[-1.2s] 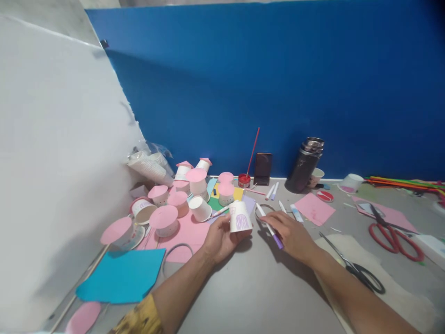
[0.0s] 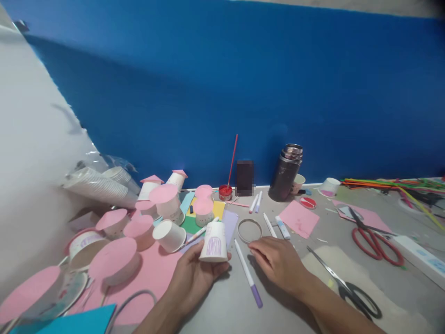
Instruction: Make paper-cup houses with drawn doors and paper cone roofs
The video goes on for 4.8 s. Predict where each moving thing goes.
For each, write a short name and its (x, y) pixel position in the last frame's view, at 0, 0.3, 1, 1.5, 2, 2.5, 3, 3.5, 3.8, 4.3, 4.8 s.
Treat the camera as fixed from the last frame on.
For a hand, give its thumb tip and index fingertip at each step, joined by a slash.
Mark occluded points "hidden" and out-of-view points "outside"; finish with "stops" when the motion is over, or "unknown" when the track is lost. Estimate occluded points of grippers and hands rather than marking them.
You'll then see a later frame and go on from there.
white paper cup with purple door drawing: (214, 242) (213, 242) (217, 239) (216, 240) (216, 242) (217, 240) (217, 238) (216, 235) (214, 233) (218, 235) (217, 236)
left hand: (210, 240)/(216, 233) (210, 240)/(214, 234) (210, 240)/(214, 231) (208, 239)/(214, 234) (208, 239)/(213, 235) (208, 238)/(214, 235) (208, 238)/(214, 233) (203, 233)/(217, 229) (205, 234)/(215, 227) (210, 236)/(216, 229) (206, 236)/(215, 230)
right hand: (255, 248)/(251, 254) (256, 244)/(250, 249) (266, 210)/(270, 219) (249, 173)/(253, 170) (249, 170)/(254, 167) unknown

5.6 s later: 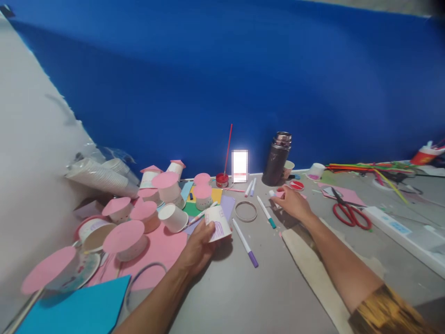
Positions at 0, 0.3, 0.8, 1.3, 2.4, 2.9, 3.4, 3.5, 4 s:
white paper cup with purple door drawing: (218, 224) (217, 224) (219, 227) (217, 230) (231, 237) stops
white and blue glue stick: (276, 194) (266, 197) (256, 205) (248, 211) (284, 188) (279, 202) (274, 204) stops
thin white tape roll: (245, 212) (245, 212) (245, 212) (245, 212) (245, 212) (245, 212) (245, 212) (246, 212) (251, 198)
left hand: (218, 221)/(220, 213) (216, 220)/(217, 211) (219, 222)/(222, 213) (207, 214)/(225, 215) (224, 233)/(221, 224) unknown
right hand: (272, 199)/(275, 194) (265, 197)/(260, 201) (255, 208)/(252, 205) (253, 214)/(249, 208) (284, 189)/(284, 190) (279, 201)/(287, 206) (253, 220)/(250, 218) (251, 220)/(250, 222) (258, 209)/(258, 209)

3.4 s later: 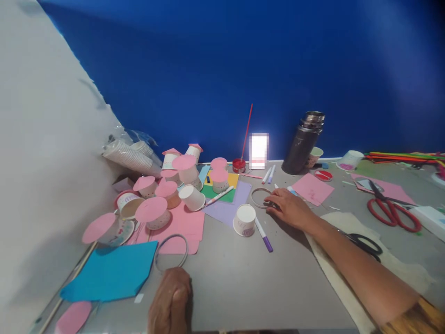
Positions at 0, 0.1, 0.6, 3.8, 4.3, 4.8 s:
thin white tape roll: (261, 198) (261, 198) (267, 185) (268, 197) stops
small pink paper square: (312, 189) (312, 189) (312, 189) (315, 187) (323, 187) (387, 242)
left hand: (179, 285)/(188, 305) (179, 288)/(189, 304) (184, 262)/(187, 255) unknown
right hand: (268, 206)/(266, 204) (267, 207)/(265, 208) (274, 196)/(275, 196) (316, 181)/(318, 177) (315, 182)/(320, 183) (345, 236)/(334, 244)

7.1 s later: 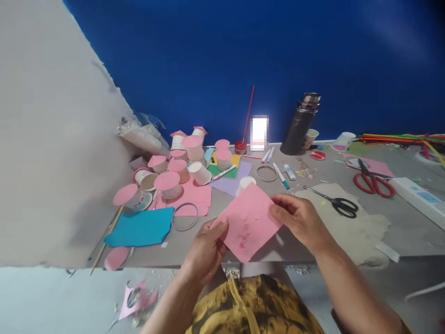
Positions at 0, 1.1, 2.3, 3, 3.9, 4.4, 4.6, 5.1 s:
white paper cup with purple door drawing: (246, 185) (246, 185) (253, 202) (241, 219) (281, 187) stops
thin white tape roll: (266, 173) (266, 173) (266, 173) (266, 173) (266, 173) (262, 157) (260, 150) (274, 220)
small pink paper square: (248, 222) (247, 232) (241, 228) stops
left hand: (232, 217)/(237, 221) (226, 215)/(227, 211) (229, 251)/(235, 244) (231, 249)/(235, 243) (218, 239)/(224, 234) (223, 237)/(226, 230) (219, 235)/(223, 231) (221, 230)/(216, 230)
right hand: (268, 207)/(268, 209) (260, 215)/(257, 205) (257, 202)/(255, 183) (245, 223)/(236, 205) (283, 182)/(281, 167) unknown

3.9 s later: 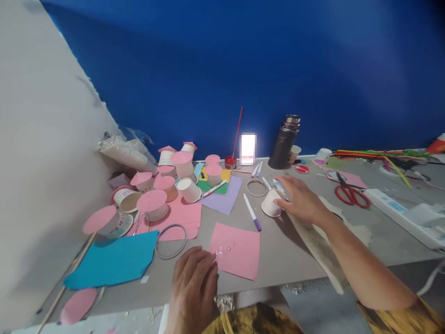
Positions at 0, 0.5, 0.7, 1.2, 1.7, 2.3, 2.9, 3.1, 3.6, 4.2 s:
thin white tape roll: (257, 187) (252, 172) (250, 165) (268, 239) (283, 236) (237, 235) (229, 237) (230, 235) (231, 235) (199, 238)
small pink paper square: (234, 250) (234, 250) (234, 250) (236, 251) (229, 233) (230, 246) (230, 246) (230, 246) (230, 246) (234, 244)
left hand: (210, 267)/(217, 260) (216, 263)/(218, 255) (211, 262)/(216, 256) (212, 255)/(207, 255) (206, 258)/(213, 262) (221, 264)/(226, 263) (219, 256)/(221, 247) (218, 255)/(220, 245) (232, 252)/(227, 227) (201, 249)/(185, 228)

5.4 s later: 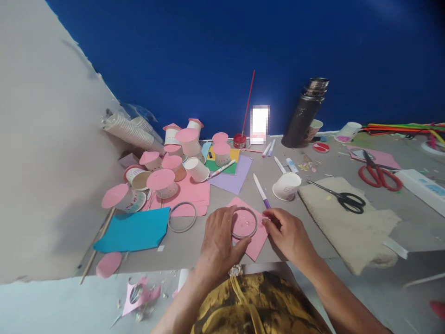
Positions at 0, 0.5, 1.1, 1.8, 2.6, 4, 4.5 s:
white marker with purple cap: (262, 192) (262, 192) (262, 192) (262, 192) (253, 220) (259, 166) (259, 178)
thin white tape roll: (243, 223) (241, 217) (240, 217) (237, 216) (236, 217) (237, 214) hidden
left hand: (243, 234)/(240, 210) (241, 230)/(235, 206) (239, 230)/(232, 205) (229, 239)/(236, 237) (237, 242)/(244, 231) (236, 229)/(230, 212) unknown
right hand: (266, 218)/(263, 218) (267, 219)/(263, 219) (267, 219)/(264, 217) (297, 195)/(296, 197) (273, 210)/(258, 203) (251, 175)/(251, 175) (252, 177)/(249, 182)

